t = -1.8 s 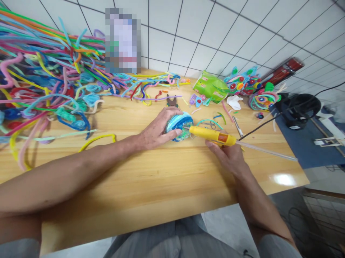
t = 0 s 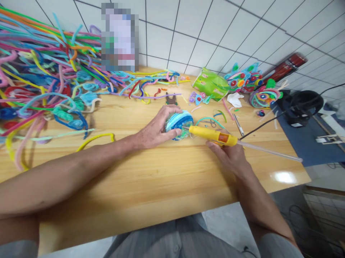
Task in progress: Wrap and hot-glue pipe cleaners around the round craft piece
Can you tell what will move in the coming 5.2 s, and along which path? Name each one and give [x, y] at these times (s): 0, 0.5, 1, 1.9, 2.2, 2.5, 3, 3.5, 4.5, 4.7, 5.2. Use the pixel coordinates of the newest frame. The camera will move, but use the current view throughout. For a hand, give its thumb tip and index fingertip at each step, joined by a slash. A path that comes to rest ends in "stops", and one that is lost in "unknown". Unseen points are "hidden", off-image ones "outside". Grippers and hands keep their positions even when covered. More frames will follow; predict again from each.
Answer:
yellow hot glue gun: [216, 135] [216, 135] [216, 135] [267, 125] [262, 128] stops
thin pale stick tool: hidden hidden hidden hidden hidden hidden hidden [224, 106] [199, 128] [191, 129] [187, 130]
right hand: [206, 141]/[208, 142] [206, 141]/[210, 142] [206, 141]/[209, 142] [259, 126]/[257, 130] [257, 133]/[263, 135] [242, 138]/[239, 137] [208, 122]/[206, 122] [223, 114]/[222, 115] [199, 132]/[197, 127] [191, 136]/[189, 130] [189, 136]/[184, 130]

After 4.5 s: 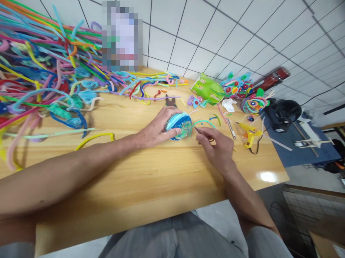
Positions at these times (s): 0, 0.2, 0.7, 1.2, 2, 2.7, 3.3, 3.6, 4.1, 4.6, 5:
thin pale stick tool: [197, 131] [190, 132] [187, 133] stops
right hand: [197, 135]/[196, 130] [190, 138]/[188, 132] [188, 138]/[184, 132] stops

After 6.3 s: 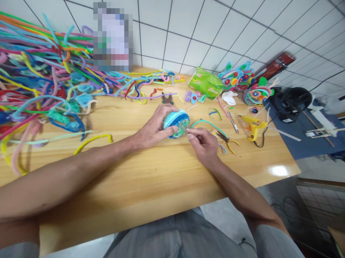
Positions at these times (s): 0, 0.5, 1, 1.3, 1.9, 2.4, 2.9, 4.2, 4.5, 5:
thin pale stick tool: [187, 131] [196, 121] [185, 127] [186, 127] [211, 111] hidden hidden hidden hidden hidden
left hand: [177, 129]/[180, 111] [176, 129]/[179, 112] [177, 129]/[179, 112] [177, 129]/[180, 112] [176, 129]/[179, 112] [176, 130]/[179, 113] [175, 129]/[177, 112] [184, 127]/[180, 108] [184, 129]/[178, 110] [181, 129]/[178, 111]
right hand: [188, 135]/[185, 132] [196, 124]/[197, 124] [188, 131]/[187, 130] [188, 130]/[187, 131] [208, 114]/[208, 115] [253, 114]/[238, 108] outside/[313, 165] [202, 128]/[198, 129] [206, 124]/[202, 122] [204, 122]/[203, 118]

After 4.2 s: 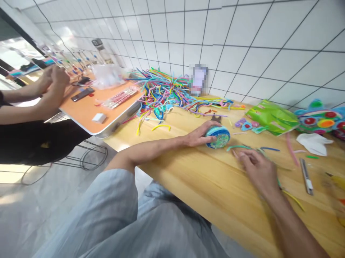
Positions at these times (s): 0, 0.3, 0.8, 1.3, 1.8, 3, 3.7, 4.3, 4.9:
round blue pipe-cleaner craft piece: [218, 137] [216, 137] [215, 137] [214, 133] [213, 130] stops
left hand: [216, 140]/[221, 127] [215, 141]/[218, 127] [214, 141]/[217, 127] [213, 135]/[215, 123] stops
right hand: [240, 153]/[237, 154] [247, 152]/[245, 150] [249, 152]/[250, 148] [240, 150]/[240, 145] [218, 147]/[219, 146] [219, 137]/[222, 130] [210, 141]/[223, 126] [209, 140]/[222, 126] [212, 139]/[226, 126]

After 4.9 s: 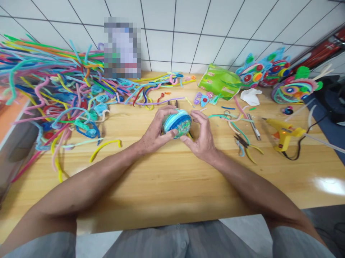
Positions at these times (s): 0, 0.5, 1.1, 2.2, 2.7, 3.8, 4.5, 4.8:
right hand: [181, 136]/[190, 113] [197, 118]/[203, 124] [259, 99]/[254, 96] [227, 106]/[219, 105] [216, 97]/[201, 112] [271, 106]/[259, 106] [176, 142]/[185, 112] [176, 139]/[185, 112]

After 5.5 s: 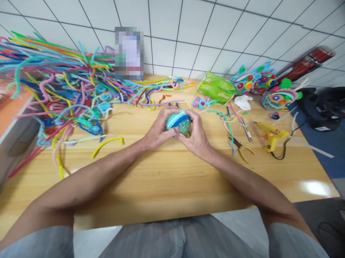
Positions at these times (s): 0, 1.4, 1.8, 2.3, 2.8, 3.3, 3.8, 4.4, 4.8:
teal pipe cleaner: [227, 123] [227, 123] [227, 123] [227, 123] [228, 127] [221, 111] [230, 113] [225, 116] [229, 132]
right hand: [174, 133]/[183, 111] [174, 131]/[183, 111] [173, 132]/[183, 111] [229, 119]/[227, 118] [225, 116]/[220, 116] [221, 114]/[219, 115] [231, 105]/[230, 110] [229, 118]/[226, 118] [220, 122]/[219, 122]

